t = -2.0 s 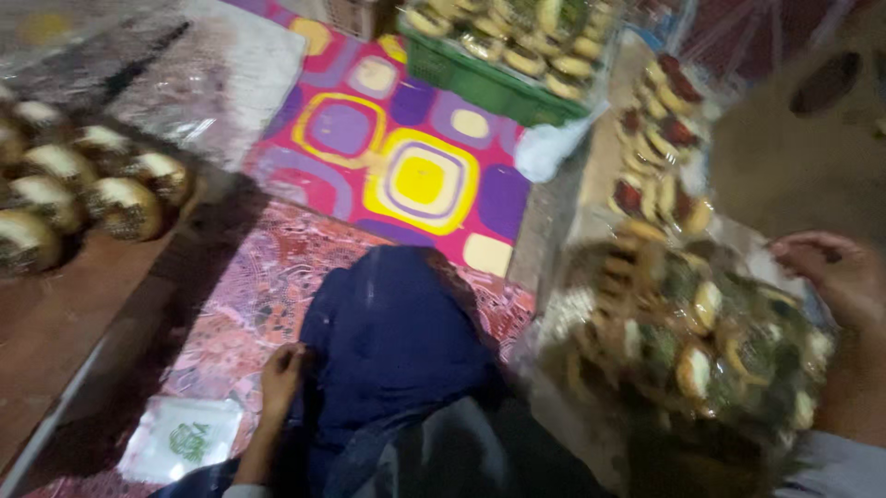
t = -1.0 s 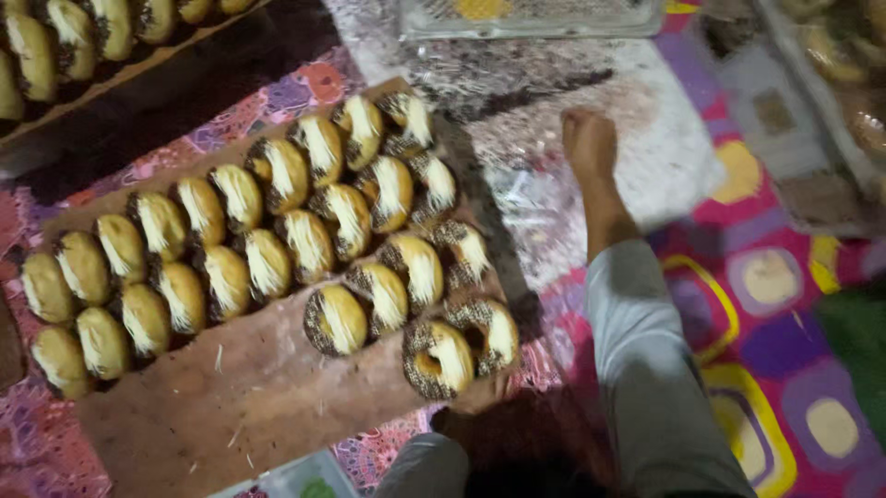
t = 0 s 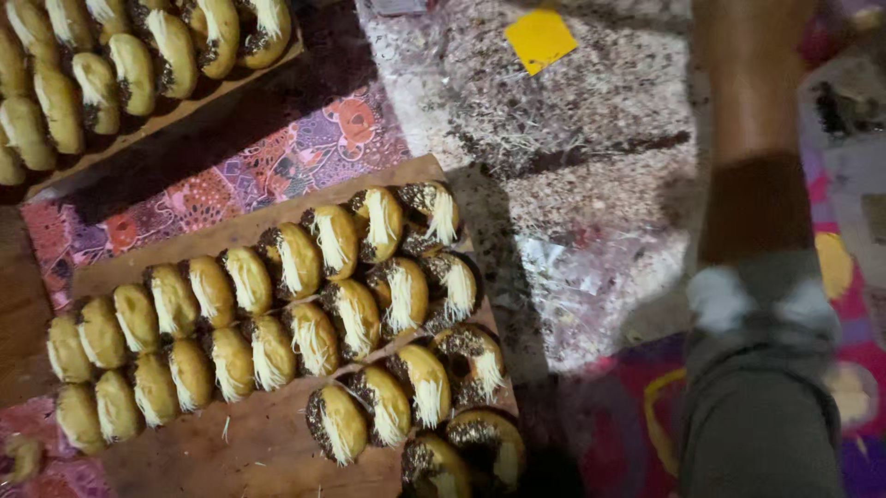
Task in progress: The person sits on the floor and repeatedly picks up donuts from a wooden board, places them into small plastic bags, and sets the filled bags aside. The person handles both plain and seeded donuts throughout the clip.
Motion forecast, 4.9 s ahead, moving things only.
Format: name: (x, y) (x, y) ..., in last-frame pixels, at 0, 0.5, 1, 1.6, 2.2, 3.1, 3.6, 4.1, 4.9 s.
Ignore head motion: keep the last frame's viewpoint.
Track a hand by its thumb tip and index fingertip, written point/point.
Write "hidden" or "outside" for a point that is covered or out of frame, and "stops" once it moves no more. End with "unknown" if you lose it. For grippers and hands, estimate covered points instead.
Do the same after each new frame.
white plastic mesh basket: (727, 247) (868, 364) outside outside outside stops
sprinkle and cheese donut: (436, 470) (436, 470) (436, 470) (436, 470) (436, 470) (436, 470) (431, 415) outside outside
clear bag with green logo: hidden hidden hidden (340, 497) (343, 492) outside (335, 468) outside outside
left hand: (460, 412)/(456, 407) (494, 427)/(485, 405) outside/(488, 492) outside (333, 475)/(334, 468) outside (290, 451)/(301, 445) outside/(292, 475) outside

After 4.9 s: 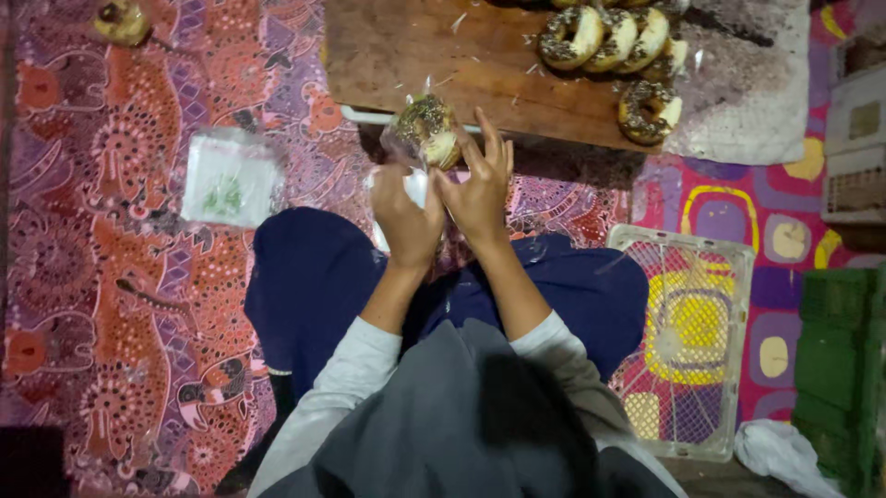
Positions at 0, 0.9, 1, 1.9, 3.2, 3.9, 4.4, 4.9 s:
sprinkle and cheese donut: (429, 133) (299, 305) (303, 308) (293, 299) (436, 227) (475, 225) stops
sprinkle and cheese donut: (570, 37) (570, 37) (570, 37) hidden hidden hidden hidden (562, 57)
clear bag with green logo: (422, 134) (291, 302) (295, 305) (286, 291) (433, 227) (475, 225) stops
clear bag with green logo: hidden (339, 227) (339, 227) (339, 227) (391, 207) (404, 208) (457, 123) (444, 115)
left hand: (440, 183)/(419, 169) (286, 284)/(287, 273) (290, 285)/(292, 274) (257, 286)/(264, 275) (386, 212)/(378, 206) (393, 179)/(369, 152) (450, 150)/(430, 113) (410, 96)/(420, 86)
right hand: (434, 171)/(456, 122) (289, 293)/(267, 277) (284, 284)/(259, 267) (386, 255)/(379, 235) (446, 210)/(450, 198) (424, 192)/(420, 185) (466, 181)/(468, 138) (547, 82)/(579, 37)

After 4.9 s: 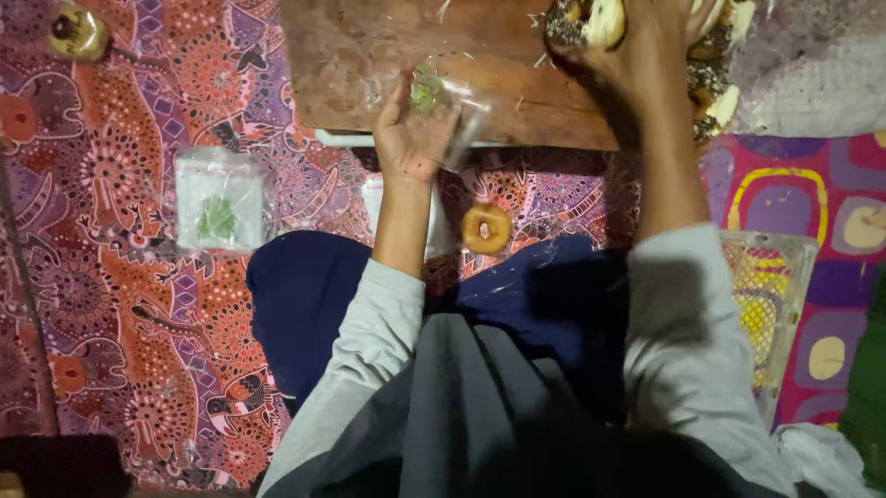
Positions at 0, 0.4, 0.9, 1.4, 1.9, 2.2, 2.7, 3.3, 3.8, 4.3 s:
sprinkle and cheese donut: (584, 22) (449, 123) (435, 144) (302, 322) (290, 352) (290, 338) (323, 327) (323, 285) (487, 219) (501, 213)
clear bag with green logo: (438, 105) (436, 103) (442, 132) (318, 302) (305, 337) (301, 318) (329, 318) (327, 281) (489, 217) (503, 211)
clear bag with green logo: hidden hidden hidden (381, 225) (381, 225) (381, 225) (381, 225) (381, 225) (410, 215) (402, 217)
left hand: (396, 84)/(406, 69) (377, 105)/(412, 73) (476, 215)/(440, 193) (283, 314)/(287, 306) (270, 321)/(272, 309) (248, 334)/(253, 321) (250, 322)/(284, 299) (296, 320)/(299, 325) (397, 200)/(397, 186) (397, 207)/(399, 197)
right hand: (563, 64)/(606, 1) (458, 179)/(491, 108) (460, 170)/(482, 120) (335, 307)/(333, 281) (272, 333)/(245, 320) (366, 217)/(355, 198) (320, 298)/(309, 293) (364, 275)/(372, 262) (488, 202)/(509, 178) (412, 175)/(437, 147)

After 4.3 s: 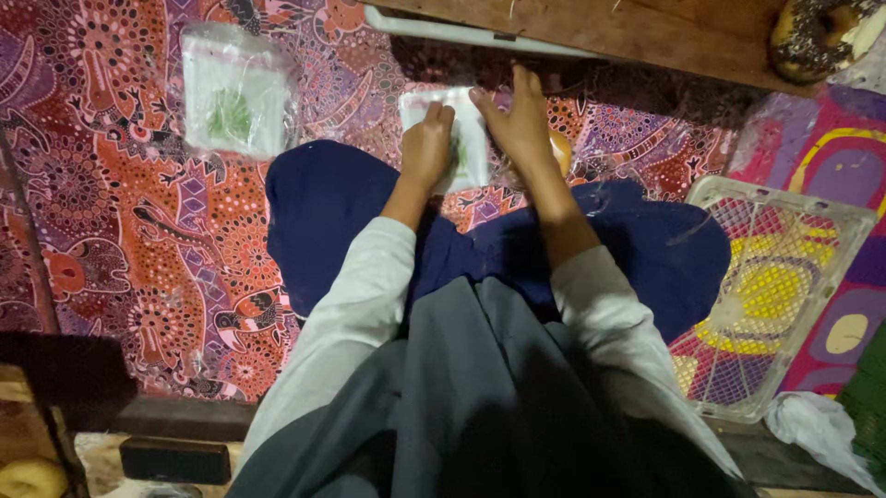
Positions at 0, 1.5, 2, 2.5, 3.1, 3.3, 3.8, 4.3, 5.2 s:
sprinkle and cheese donut: hidden outside (384, 0) (429, 13) (326, 264) (327, 262) (325, 255) (361, 258) (524, 165)
clear bag with green logo: (451, 138) outside outside (428, 23) (319, 253) (319, 254) (319, 248) (358, 253) (527, 166)
left hand: (444, 127)/(449, 116) outside outside (465, 121)/(450, 96) (284, 221)/(288, 207) (294, 223)/(297, 210) (290, 233)/(297, 220) (293, 226)/(315, 221) (468, 173)/(462, 172)
right hand: (477, 87)/(512, 60) outside (396, 75)/outside (434, 77)/outside (320, 246)/(332, 236) (309, 251)/(295, 238) (407, 184)/(400, 153) (371, 197)/(359, 207) (533, 158)/(529, 143)

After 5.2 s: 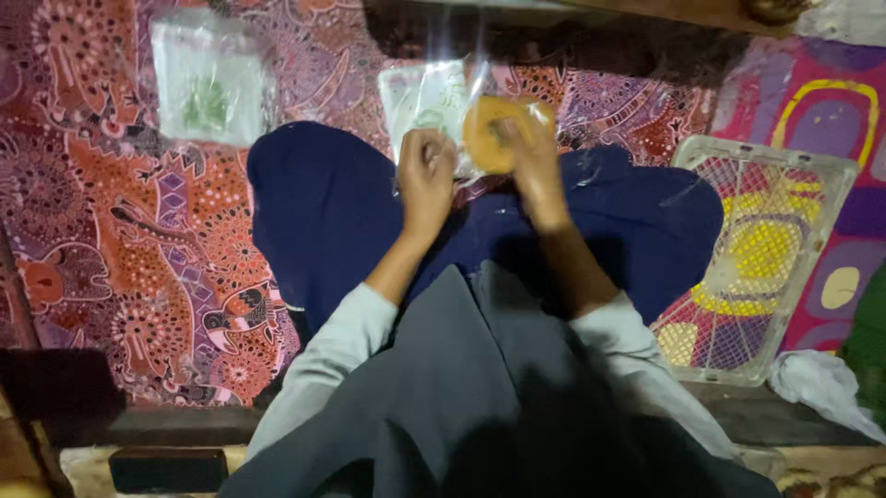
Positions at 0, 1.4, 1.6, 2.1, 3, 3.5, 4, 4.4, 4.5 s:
sprinkle and cheese donut: (498, 134) (797, 386) (720, 367) (734, 325) stops
clear bag with green logo: (501, 134) (797, 386) (720, 367) (734, 325) stops
clear bag with green logo: (426, 108) (426, 108) (426, 108) (442, 115) (536, 187) (531, 170) (570, 156) (580, 146) (593, 140)
left hand: (443, 144)/(437, 144) (416, 76)/(394, 64) (420, 74)/(416, 67) (455, 105)/(452, 93) (531, 138)/(542, 140) (533, 112)/(531, 112) (561, 113)/(561, 95) (583, 121)/(573, 117) (571, 102)/(570, 96)
right hand: (505, 124)/(501, 112) (750, 358)/(798, 363) (673, 341)/(709, 348) (644, 334)/(686, 332) (600, 143)/(584, 131) (635, 115)/(667, 81) (591, 144)/(587, 136) (620, 134)/(615, 122) (634, 128)/(628, 117)

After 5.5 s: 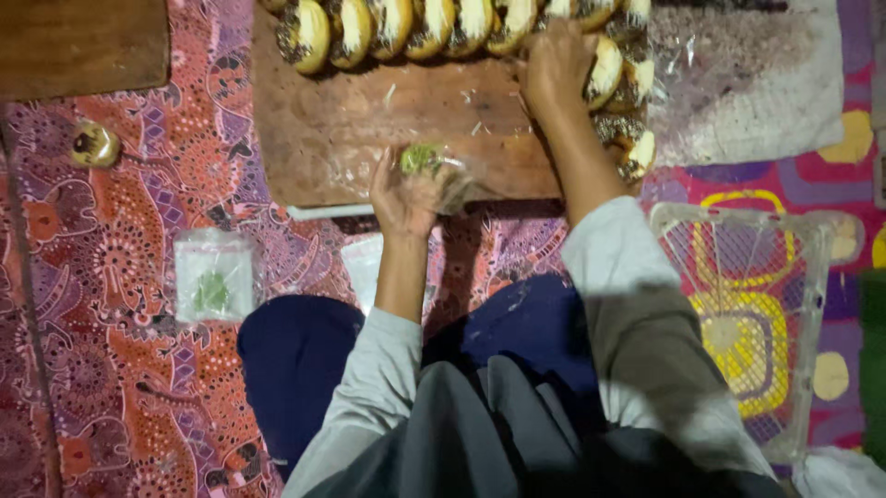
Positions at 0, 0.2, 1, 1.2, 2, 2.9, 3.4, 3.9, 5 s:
sprinkle and cheese donut: hidden (554, 76) (444, 168) (447, 176) (302, 371) (279, 356) (273, 352) (345, 298) hidden
clear bag with green logo: (431, 169) (406, 152) (434, 159) (444, 177) (304, 361) (271, 347) (277, 349) (344, 301) hidden
left hand: (385, 151)/(397, 146) (365, 150)/(388, 143) (375, 162)/(406, 119) (425, 207)/(432, 168) (258, 370)/(262, 360) (234, 410)/(236, 399) (230, 379)/(240, 381) (300, 338)/(301, 340) (358, 253)/(354, 241)
right hand: (521, 64)/(532, 51) (614, 13)/outside (435, 214)/(466, 146) (445, 213)/(474, 165) (305, 354)/(307, 339) (316, 373)/(303, 329) (278, 330)/(280, 330) (353, 295)/(365, 269) (393, 262)/(379, 248)

